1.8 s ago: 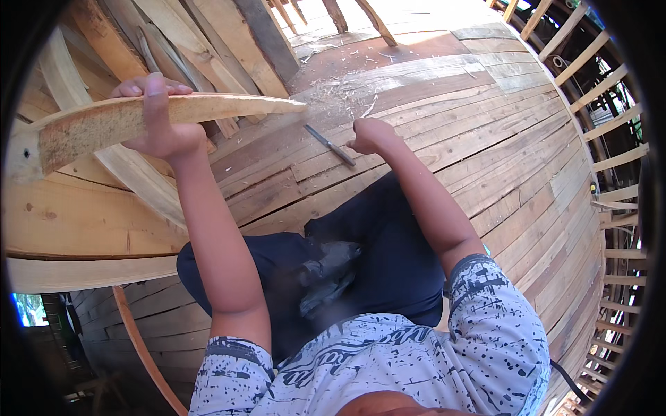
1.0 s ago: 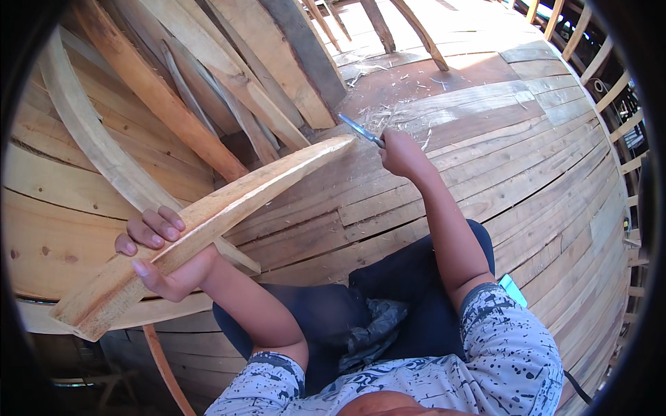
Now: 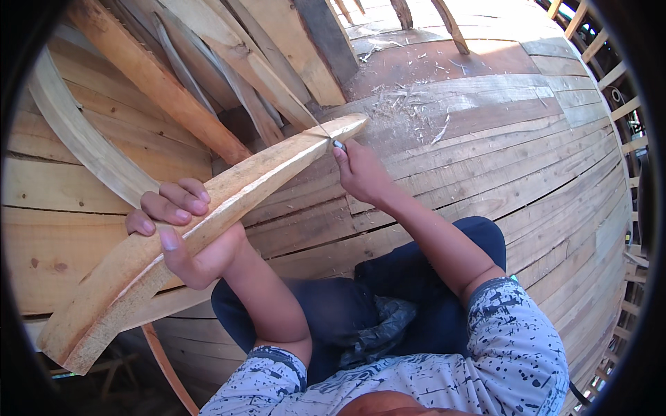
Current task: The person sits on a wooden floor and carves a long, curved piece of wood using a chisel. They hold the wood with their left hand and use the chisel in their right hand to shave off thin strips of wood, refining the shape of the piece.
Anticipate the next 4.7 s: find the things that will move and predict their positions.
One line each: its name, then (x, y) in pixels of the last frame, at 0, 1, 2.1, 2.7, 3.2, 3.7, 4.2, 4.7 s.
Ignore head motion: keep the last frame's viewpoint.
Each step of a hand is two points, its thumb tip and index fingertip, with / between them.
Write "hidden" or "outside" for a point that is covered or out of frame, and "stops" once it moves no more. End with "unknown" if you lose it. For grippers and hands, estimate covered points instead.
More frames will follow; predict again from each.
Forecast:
long curved tapered piece of wood: (213, 208) (219, 200) (209, 206) (211, 200) (233, 190) (224, 202) stops
metal carving blade with dark handle: (330, 138) (348, 128) (336, 134) (346, 133) (337, 130) (340, 130) (323, 141) (364, 121)
left hand: (165, 235)/(148, 223) (154, 223)/(150, 219) (159, 235)/(146, 225) (150, 218)/(147, 215) (195, 197)/(184, 201) (158, 217)/(154, 221) (170, 236)/(155, 225) (161, 229)/(151, 220)
right hand: (337, 149)/(346, 157) (346, 139)/(353, 149) (350, 146)/(357, 151) (351, 141)/(357, 147) (346, 139)/(352, 145) (345, 141)/(353, 149) (337, 143)/(345, 154) (368, 124)/(366, 138)

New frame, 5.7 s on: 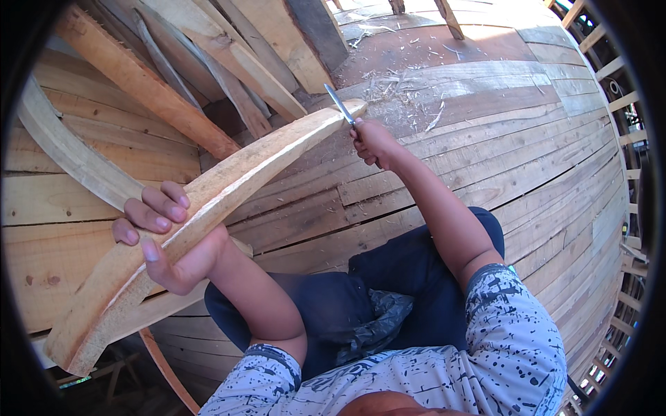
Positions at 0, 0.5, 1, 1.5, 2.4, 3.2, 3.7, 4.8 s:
metal carving blade with dark handle: (348, 118) (351, 111) (359, 115) (346, 115) (341, 123) (331, 116) (339, 122) (326, 124)
left hand: (148, 247)/(132, 233) (147, 247)/(133, 232) (145, 252)/(132, 235) (139, 251)/(130, 233) (144, 258)/(129, 237) (139, 251)/(130, 236) (146, 261)/(135, 244) (143, 255)/(133, 240)
right hand: (355, 119)/(356, 136) (355, 116)/(355, 134) (355, 118)/(357, 135) (347, 119)/(348, 138) (338, 117)/(355, 142) (334, 116)/(347, 142) (338, 116)/(357, 141) (338, 127)/(339, 146)

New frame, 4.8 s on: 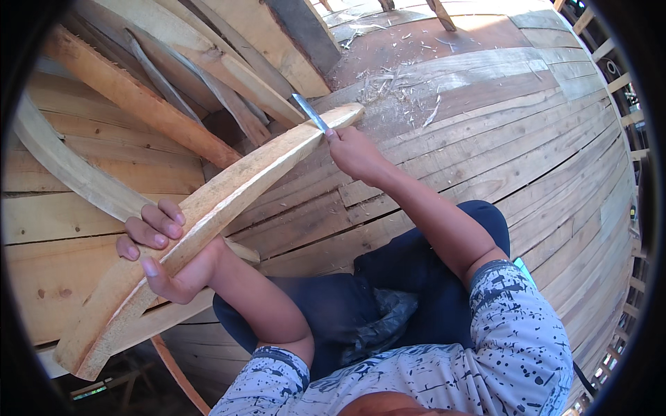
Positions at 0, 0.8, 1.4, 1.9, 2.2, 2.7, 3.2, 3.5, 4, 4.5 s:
metal carving blade with dark handle: (323, 126) (326, 126) (331, 135) (323, 128) (331, 135) (320, 128) (333, 137) (319, 128) (330, 138) (322, 129)
right hand: (335, 128)/(337, 147) (333, 132)/(337, 148) (328, 128)/(345, 151) (324, 128)/(347, 150) (329, 128)/(354, 153) (321, 128)/(349, 152) (329, 126)/(356, 153) (320, 129)/(344, 160) (326, 128)/(355, 157) (324, 130)/(346, 156)

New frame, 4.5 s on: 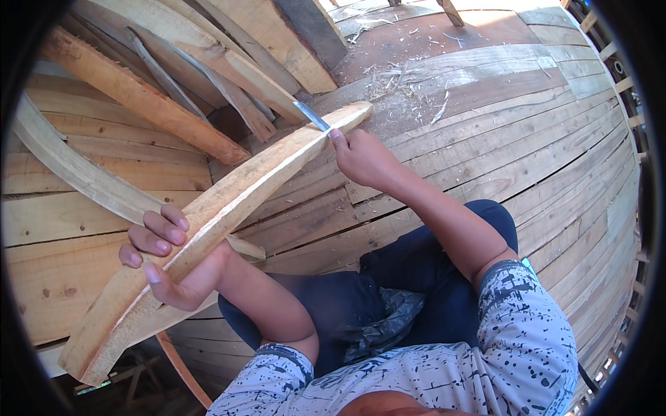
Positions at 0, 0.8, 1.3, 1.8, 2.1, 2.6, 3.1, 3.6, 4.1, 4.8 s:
metal carving blade with dark handle: (326, 128) (326, 132) (331, 138) (335, 137) (326, 129) (334, 139) (324, 140) (322, 132) (350, 118) (387, 80)
left hand: (149, 275)/(137, 258) (150, 273)/(137, 257) (148, 269)/(135, 254) (163, 283)/(145, 264) (154, 273)/(137, 253) (161, 283)/(140, 260) (159, 279)/(139, 259) (158, 274)/(137, 256) (160, 278)/(140, 259) (146, 256)/(138, 247)
right hand: (327, 129)/(351, 155) (333, 131)/(347, 155) (331, 135)/(349, 155) (336, 130)/(351, 155) (333, 136)/(342, 154) (337, 138)/(352, 153) (331, 145)/(345, 161) (319, 140)/(332, 146) (325, 122)/(329, 134) (374, 93)/(374, 93)

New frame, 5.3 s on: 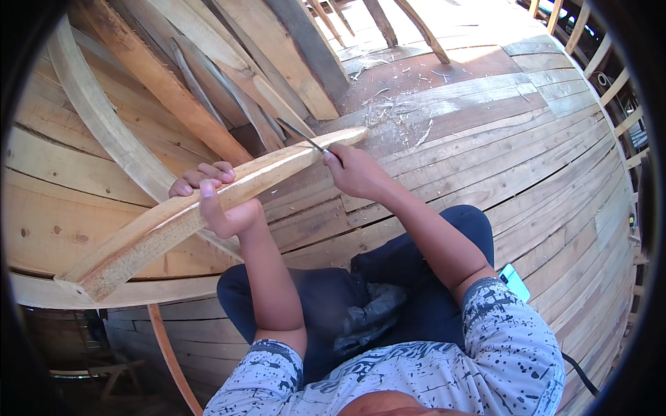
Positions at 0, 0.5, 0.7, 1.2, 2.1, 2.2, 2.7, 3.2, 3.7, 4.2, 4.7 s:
long curved tapered piece of wood: (213, 201) (207, 221) (210, 212) (218, 211) (238, 182) (237, 180) (247, 169) (237, 174) (261, 160) (251, 163) (251, 173)
metal carving blade with dark handle: (318, 148) (309, 166) (314, 159) (312, 156) (334, 140) (310, 146) (362, 136) (307, 152) (364, 142) (328, 143) (335, 144)
left hand: (206, 182)/(190, 185) (246, 190)/(214, 188) (234, 191)/(204, 189) (228, 195)/(202, 195) (251, 161)/(219, 154) (238, 160)/(210, 158) (246, 144)/(219, 147) (235, 163)/(211, 154) (277, 166)/(252, 145) (258, 175)/(228, 149) (234, 171)/(218, 163)
right hand: (325, 154)/(331, 161) (324, 166)/(334, 179) (324, 170)/(336, 185) (327, 151)/(331, 174) (350, 138)/(343, 162) (339, 138)/(334, 163) (369, 136)/(362, 155) (333, 142)/(330, 166) (374, 140)/(366, 159) (343, 139)/(336, 163) (357, 142)/(350, 163)

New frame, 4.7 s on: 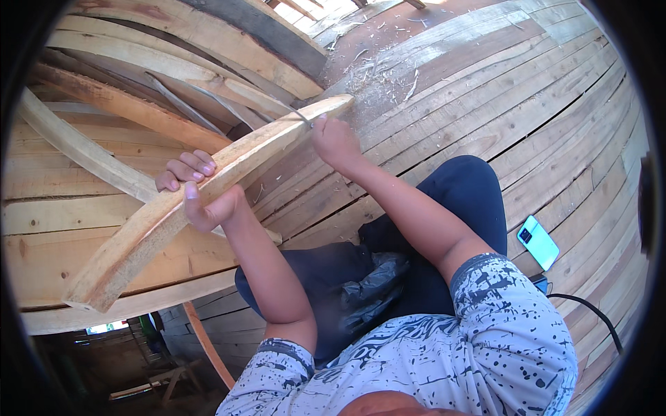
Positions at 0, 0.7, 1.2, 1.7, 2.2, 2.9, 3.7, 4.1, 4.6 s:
long curved tapered piece of wood: (206, 184) (197, 209) (186, 198) (178, 210) (174, 201) (174, 207) (198, 201) (202, 194) (208, 191)
metal carving blade with dark handle: (309, 124) (290, 131) (349, 111) (309, 126) (303, 128) (298, 126) (291, 135) (291, 136) (292, 144)
left hand: (190, 187)/(178, 184) (195, 187)/(181, 196) (206, 178)/(187, 177) (213, 182)/(186, 179) (206, 172)/(184, 172) (211, 171)/(185, 176) (186, 200)/(175, 200) (180, 207)/(175, 204) (175, 206)/(179, 205)
right hand: (329, 116)/(331, 137) (309, 123)/(320, 145) (356, 107)/(360, 123) (315, 117)/(325, 137) (310, 120)/(317, 141) (305, 120)/(315, 139) (296, 137)/(308, 152) (296, 137)/(311, 151) (295, 148)/(311, 156)

